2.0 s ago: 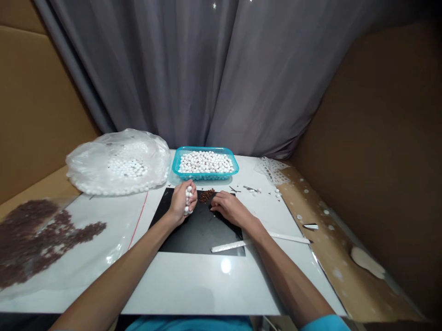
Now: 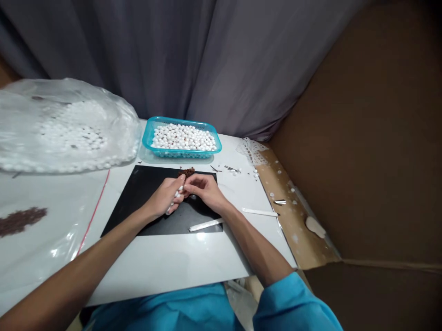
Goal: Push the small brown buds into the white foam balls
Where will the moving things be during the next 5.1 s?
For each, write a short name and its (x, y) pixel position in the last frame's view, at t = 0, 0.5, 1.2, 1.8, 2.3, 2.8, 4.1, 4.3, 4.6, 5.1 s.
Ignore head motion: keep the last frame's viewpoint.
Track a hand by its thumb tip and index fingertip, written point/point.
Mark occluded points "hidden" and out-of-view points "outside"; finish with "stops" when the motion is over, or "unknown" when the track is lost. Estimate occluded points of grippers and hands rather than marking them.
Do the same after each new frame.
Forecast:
handful of white foam balls: (176, 197) (178, 196) (179, 196) (183, 195) (184, 195) (179, 194) (156, 186) (158, 187) (166, 190) (177, 188)
white foam ball: hidden hidden hidden hidden hidden hidden hidden (164, 195) (180, 182) hidden
left hand: (188, 176)/(183, 192) (188, 174)/(183, 191) (189, 175)/(183, 193) (191, 177)/(186, 197) (192, 177)/(188, 195) (186, 170)/(186, 186) (159, 165)/(154, 174) (162, 166)/(158, 175) (176, 167)/(175, 181) (192, 181)/(183, 195)
right hand: (186, 187)/(187, 187) (189, 185)/(188, 186) (188, 188)/(189, 189) (186, 190)/(189, 190) (184, 189)/(188, 190) (186, 186)/(189, 186) (158, 203)/(165, 201) (160, 200)/(164, 199) (178, 188)/(179, 185) (185, 191)/(195, 195)

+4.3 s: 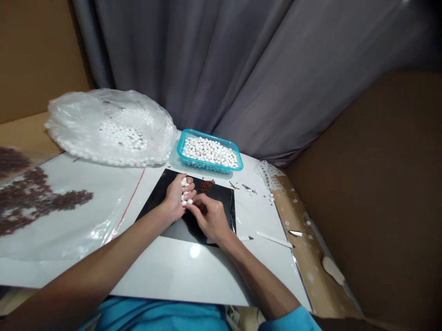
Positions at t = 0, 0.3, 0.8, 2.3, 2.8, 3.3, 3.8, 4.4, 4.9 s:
handful of white foam balls: (184, 193) (192, 197) (203, 197) (198, 193) (198, 196) (198, 197) (198, 196) (201, 199) (203, 198)
white foam ball: (190, 201) (206, 193) hidden hidden hidden hidden hidden hidden hidden
left hand: (191, 174)/(187, 182) (205, 177)/(200, 190) (218, 193)/(206, 205) (207, 176)/(201, 191) (207, 177)/(201, 191) (208, 178)/(202, 192) (209, 178)/(203, 192) (211, 181)/(204, 195) (212, 180)/(206, 195)
right hand: (188, 206)/(189, 205) (205, 197)/(204, 195) (208, 201)/(215, 207) (219, 189)/(217, 190) (216, 192)/(213, 192) (214, 192)/(212, 193) stops

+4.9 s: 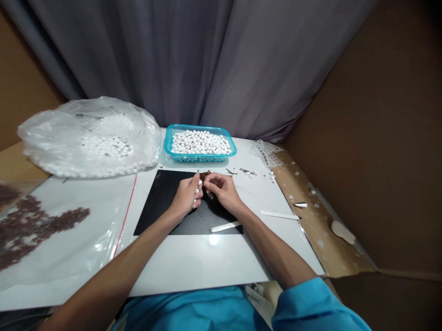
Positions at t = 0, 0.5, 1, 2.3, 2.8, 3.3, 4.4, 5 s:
handful of white foam balls: (198, 191) (192, 186) (192, 187) (188, 193) (182, 189) (188, 194) (192, 197) (196, 196)
white foam ball: (200, 182) (201, 184) (202, 184) (227, 145) hidden hidden hidden hidden
left hand: (203, 171)/(201, 187) (203, 173)/(201, 189) (203, 174)/(202, 191) (194, 171)/(195, 183) (187, 170)/(186, 180) (196, 169)/(194, 187) (206, 174)/(199, 192) (205, 173)/(199, 194)
right hand: (204, 183)/(206, 185) (203, 185)/(205, 185) (203, 185)/(204, 186) (226, 144)/(227, 147) (213, 169)/(211, 171) (211, 177)/(209, 180) (210, 183)/(208, 182) (206, 189)/(207, 187)

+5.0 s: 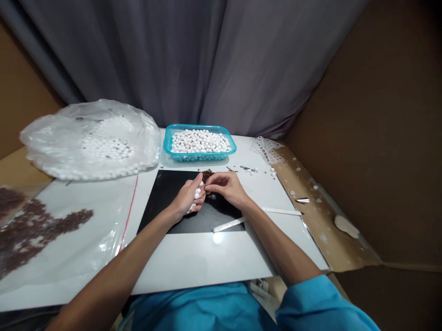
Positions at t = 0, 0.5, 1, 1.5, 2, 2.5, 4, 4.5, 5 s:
handful of white foam balls: (197, 195) (199, 196) (199, 199) (200, 199) (200, 199) (201, 201) (182, 190) stops
white foam ball: (202, 184) (203, 185) hidden hidden hidden hidden (204, 152) hidden hidden
left hand: (205, 172)/(200, 192) (206, 173)/(200, 197) (208, 177)/(200, 201) (208, 178)/(201, 201) (209, 178)/(201, 201) (211, 179)/(201, 204) (191, 172)/(184, 183) (190, 172)/(186, 180) (190, 174)/(184, 179)
right hand: (206, 187)/(207, 185) (206, 187)/(208, 186) (206, 188)/(208, 187) (205, 188)/(207, 186) (204, 189)/(208, 185) (207, 190)/(207, 188) (204, 152)/(204, 148) (206, 168)/(204, 169) (207, 182)/(206, 183)

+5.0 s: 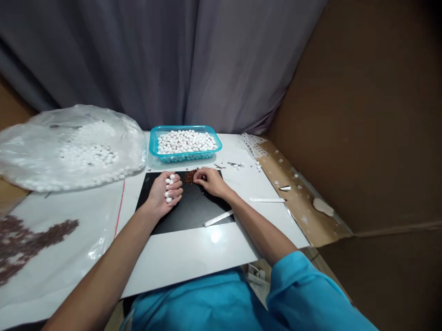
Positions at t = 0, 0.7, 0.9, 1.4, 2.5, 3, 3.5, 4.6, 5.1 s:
handful of white foam balls: (169, 188) (179, 190) (179, 190) (179, 191) stops
left hand: (178, 172)/(172, 178) (187, 169)/(184, 186) (186, 168)/(184, 186) (186, 168)/(183, 187) (189, 170)/(184, 189) (191, 173)/(184, 191) (191, 173)/(184, 192) (187, 170)/(184, 187) (186, 169)/(185, 187)
right hand: (196, 179)/(195, 181) (189, 179)/(188, 180) (189, 178)/(188, 179) (189, 179)/(189, 180) (187, 183)/(190, 183) (190, 185)/(191, 184) (189, 187)/(190, 186) (185, 182)/(186, 179) (187, 180)/(187, 174)

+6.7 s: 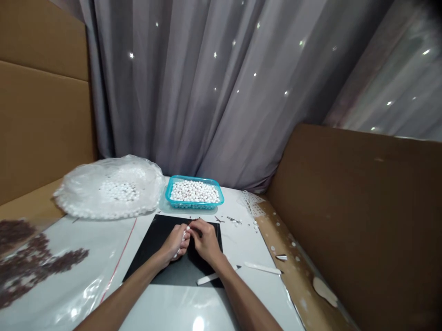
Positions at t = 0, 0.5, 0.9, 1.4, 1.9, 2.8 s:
handful of white foam balls: (182, 241) (178, 238) (173, 230) (177, 232) (178, 233) (185, 239)
left hand: (190, 225)/(188, 232) (185, 220)/(183, 230) (180, 221)/(178, 223) (185, 218)/(185, 221) (187, 217)/(189, 219) (195, 219)/(190, 236)
right hand: (192, 229)/(188, 230) (201, 202)/(200, 201) (197, 206)/(195, 206) (195, 232)/(192, 230) (196, 231)/(193, 233) (203, 223)/(201, 226)

